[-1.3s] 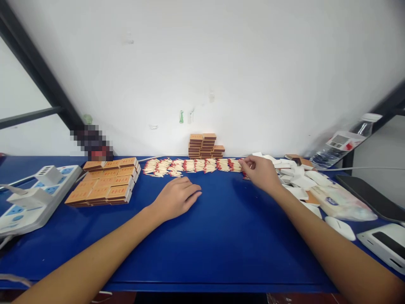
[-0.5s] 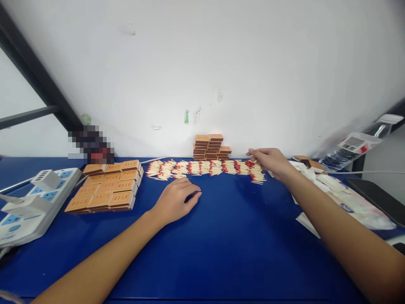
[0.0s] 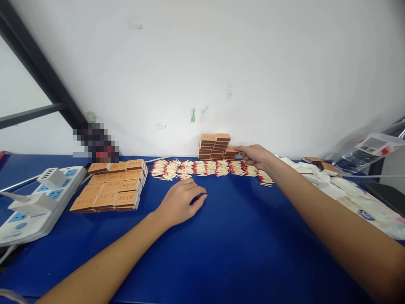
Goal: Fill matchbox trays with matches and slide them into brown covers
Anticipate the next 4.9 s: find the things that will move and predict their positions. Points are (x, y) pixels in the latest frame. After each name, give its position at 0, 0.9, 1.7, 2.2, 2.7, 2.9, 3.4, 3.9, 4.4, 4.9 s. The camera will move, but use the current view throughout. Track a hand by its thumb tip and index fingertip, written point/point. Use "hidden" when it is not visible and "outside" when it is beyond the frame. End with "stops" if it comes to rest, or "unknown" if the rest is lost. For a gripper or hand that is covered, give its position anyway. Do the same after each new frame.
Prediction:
brown matchbox cover: (232, 150) (216, 198) (202, 201) hidden hidden hidden hidden hidden hidden hidden
white matchbox tray: hidden (283, 175) (252, 208) (220, 208) stops
small bunch of red-tipped matches: hidden hidden hidden (265, 183) (265, 185) (266, 185) (265, 185) (231, 199) (224, 211) (224, 213)
left hand: (205, 196)/(206, 196) (211, 203)/(210, 196) (214, 209)/(214, 194) (217, 212)/(223, 205) (217, 216)/(217, 201) (216, 215)/(217, 204) (217, 215)/(218, 204) (221, 213)/(219, 202) (223, 214)/(222, 204) (219, 215)/(219, 204)
right hand: (231, 147)/(240, 151) (278, 184)/(290, 184) (260, 212)/(259, 210) (267, 187)/(271, 188) (264, 186)/(270, 188) (264, 186)/(271, 189) (264, 184)/(270, 188) (236, 198)/(238, 202) (231, 206)/(231, 211) (270, 183)/(274, 184)

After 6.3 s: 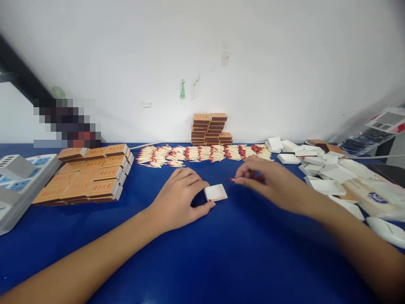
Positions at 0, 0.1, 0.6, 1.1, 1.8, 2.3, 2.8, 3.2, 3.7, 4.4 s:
small bunch of red-tipped matches: (234, 180) (222, 189) (216, 199) (220, 200) hidden hidden hidden hidden hidden hidden
small bunch of red-tipped matches: hidden hidden hidden hidden hidden (266, 165) (229, 181) (219, 192) hidden hidden
right hand: (237, 176)/(240, 181) (226, 185)/(227, 189) (221, 194)/(221, 197) (223, 190)/(224, 194) (265, 165)/(270, 169) (262, 164)/(269, 168) (232, 179)/(235, 184) (223, 190)/(223, 193) (267, 135)/(261, 140) (258, 141)/(252, 143)

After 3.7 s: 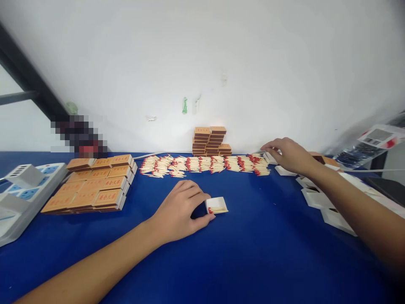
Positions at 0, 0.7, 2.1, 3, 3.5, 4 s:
right hand: (266, 148)/(260, 153) (258, 153)/(252, 154) (257, 151)/(255, 156) (251, 152)/(245, 155) (261, 160)/(261, 164) (263, 186)/(269, 189)

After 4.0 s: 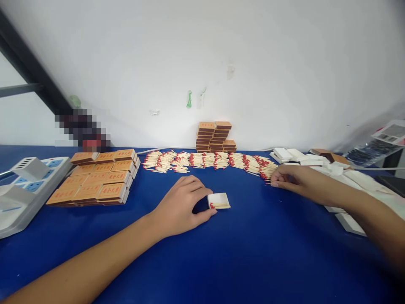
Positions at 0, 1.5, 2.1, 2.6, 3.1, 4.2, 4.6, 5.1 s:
small bunch of red-tipped matches: (270, 183) (221, 201) (220, 202) hidden hidden hidden hidden hidden
small bunch of red-tipped matches: hidden hidden hidden hidden (249, 173) (245, 176) (227, 186) hidden
right hand: (269, 181)/(274, 185) (232, 197)/(231, 200) (228, 200)/(225, 203) (252, 172)/(250, 173) (252, 173)/(254, 177) (250, 176)/(252, 179) (235, 184)/(237, 189) (251, 172)/(250, 174)

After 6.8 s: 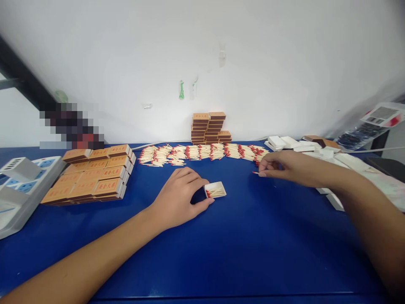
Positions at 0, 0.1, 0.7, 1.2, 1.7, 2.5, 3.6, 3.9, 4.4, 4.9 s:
small bunch of red-tipped matches: (257, 173) (241, 176) hidden hidden hidden hidden hidden hidden hidden hidden
small bunch of red-tipped matches: hidden hidden hidden (266, 168) (227, 179) hidden hidden hidden hidden hidden
small bunch of red-tipped matches: hidden hidden hidden hidden hidden (266, 166) (232, 178) (221, 190) hidden hidden
right hand: (255, 174)/(264, 178) (241, 176)/(248, 180) (255, 163)/(259, 167) (263, 167)/(268, 168) (231, 177)/(234, 181) (266, 166)/(268, 168) (234, 181)/(240, 186) (224, 192)/(228, 195) (237, 177)/(239, 181) (255, 169)/(266, 173)

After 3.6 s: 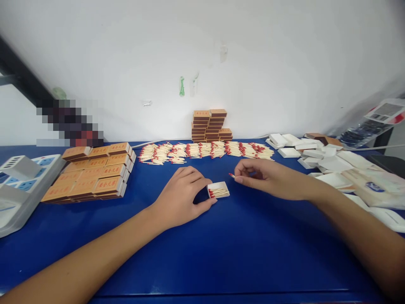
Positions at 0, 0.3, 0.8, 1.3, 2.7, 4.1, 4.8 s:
small bunch of red-tipped matches: (233, 176) (221, 188) hidden hidden hidden hidden hidden
small bunch of red-tipped matches: hidden hidden hidden hidden (260, 165) (238, 178) (219, 191)
right hand: (234, 179)/(240, 184) (224, 189)/(228, 192) (237, 175)/(239, 179) (255, 167)/(266, 171) (262, 166)/(266, 168) (241, 178)/(246, 179) (226, 187)/(227, 191)

